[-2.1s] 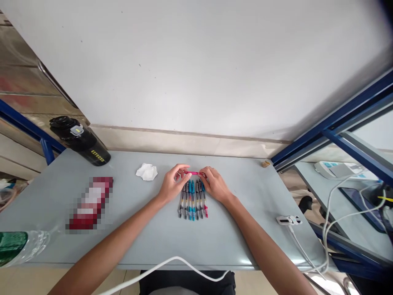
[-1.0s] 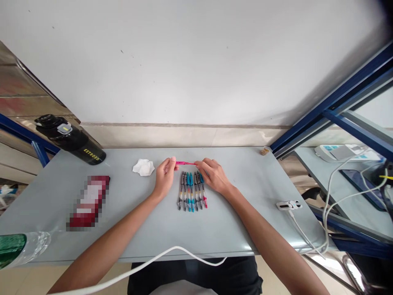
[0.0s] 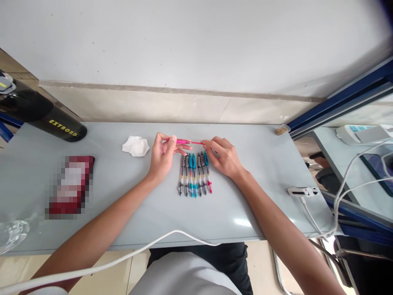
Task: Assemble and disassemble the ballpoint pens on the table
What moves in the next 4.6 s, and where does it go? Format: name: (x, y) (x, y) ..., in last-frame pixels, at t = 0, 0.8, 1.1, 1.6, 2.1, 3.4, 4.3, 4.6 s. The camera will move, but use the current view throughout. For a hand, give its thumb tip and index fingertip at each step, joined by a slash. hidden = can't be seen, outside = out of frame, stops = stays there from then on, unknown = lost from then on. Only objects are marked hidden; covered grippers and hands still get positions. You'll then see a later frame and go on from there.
pink ballpoint pen: (191, 143) (193, 150) stops
left hand: (177, 135)/(170, 142) (196, 154)/(184, 151) (196, 154)/(188, 152) (197, 154)/(193, 151) stops
right hand: (207, 147)/(200, 145) (198, 154)/(196, 152) (198, 155)/(197, 153) (199, 155)/(194, 153) (197, 155)/(198, 153) (200, 155)/(194, 154) (198, 156)/(198, 148) (199, 154)/(199, 152)

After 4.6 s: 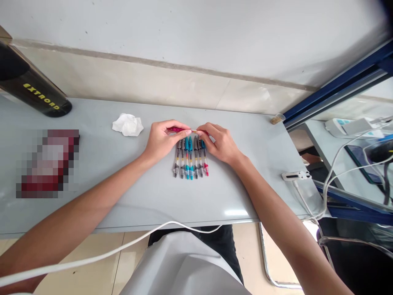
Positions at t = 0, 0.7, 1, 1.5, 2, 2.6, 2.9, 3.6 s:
right hand: (197, 134)/(197, 134) (198, 134)/(197, 135) (196, 137)/(197, 128) (198, 135)/(199, 132) (204, 128)/(202, 128) (204, 130)/(200, 131) (202, 128)/(203, 129) (203, 124)/(210, 144)

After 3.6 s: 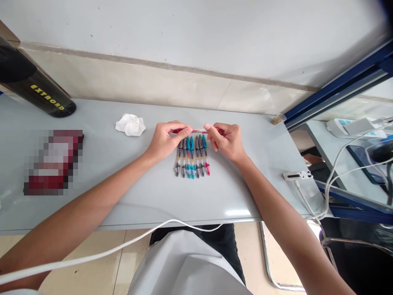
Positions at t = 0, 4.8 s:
pink ballpoint pen: (197, 131) (211, 145)
left hand: (195, 128)/(192, 135) (186, 189)/(181, 170)
right hand: (205, 124)/(211, 143) (210, 137)/(205, 129)

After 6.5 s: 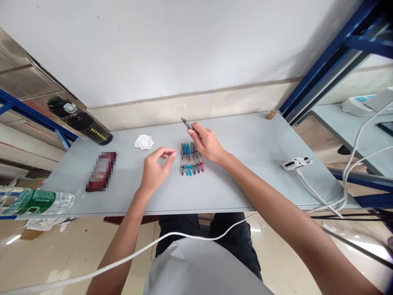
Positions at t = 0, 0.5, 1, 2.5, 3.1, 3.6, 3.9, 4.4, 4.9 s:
gray ballpoint pen: (193, 129) (182, 143) (182, 145) (182, 143) (181, 143) (175, 136) (171, 133) stops
left hand: (175, 154)/(175, 155) (176, 143)/(175, 144) (174, 143)/(174, 145) (140, 152)/(137, 144) (173, 152)/(174, 140) (164, 135)/(161, 147) (157, 130)/(159, 141) stops
right hand: (187, 130)/(193, 136) (181, 144)/(187, 150) (181, 146)/(188, 151) (182, 144)/(187, 148) (181, 145)/(189, 150) (189, 137)/(189, 140) stops

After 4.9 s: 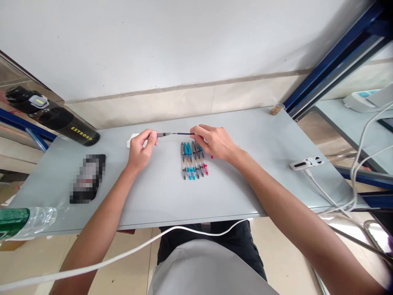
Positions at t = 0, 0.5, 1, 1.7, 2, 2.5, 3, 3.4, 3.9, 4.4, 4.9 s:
gray ballpoint pen: (173, 134) (173, 134) (178, 144) (178, 144) (178, 143) (179, 143) (183, 144) (185, 144) (181, 144) (182, 140) (183, 140)
left hand: (156, 132)/(157, 143) (158, 133)/(159, 144) (173, 145)/(176, 143) (174, 147)/(178, 141) (175, 146)/(176, 141) (177, 147)/(179, 141) (181, 148)/(184, 144) (185, 146)/(187, 142) (183, 145)/(185, 141) (181, 144)/(182, 138) (181, 143)/(180, 138)
right hand: (194, 135)/(193, 138) (194, 136)/(192, 138) (186, 146)/(188, 147) (187, 143)/(187, 144) (186, 144)/(186, 143) (185, 145)/(185, 145) (188, 145)/(186, 145) (188, 144)/(188, 145) (188, 145)/(186, 145) (189, 144)/(188, 140) (190, 141)/(190, 143)

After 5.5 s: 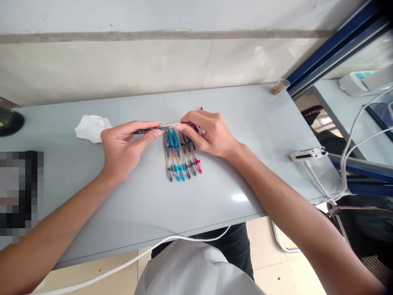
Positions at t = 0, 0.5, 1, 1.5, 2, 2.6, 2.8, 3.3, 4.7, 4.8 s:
gray ballpoint pen: (167, 127) (165, 127) (167, 128) (169, 125) (169, 126) (212, 112) (225, 117) (228, 115) (211, 95) (206, 105)
left hand: (162, 131)/(159, 124) (164, 131)/(161, 125) (166, 132)/(163, 127) (163, 129)/(160, 124) (167, 133)/(163, 127) (167, 132)/(167, 131) (167, 131)/(166, 132) (168, 132)/(167, 132) (171, 142)/(178, 139) (169, 141)/(177, 139)
right hand: (177, 128)/(183, 131) (177, 125)/(179, 130) (177, 122)/(190, 134) (175, 126)/(179, 130) (173, 122)/(188, 130) (228, 60)/(227, 88) (238, 77)/(243, 94) (241, 78)/(244, 95) (203, 99)/(201, 97) (200, 108)/(199, 106)

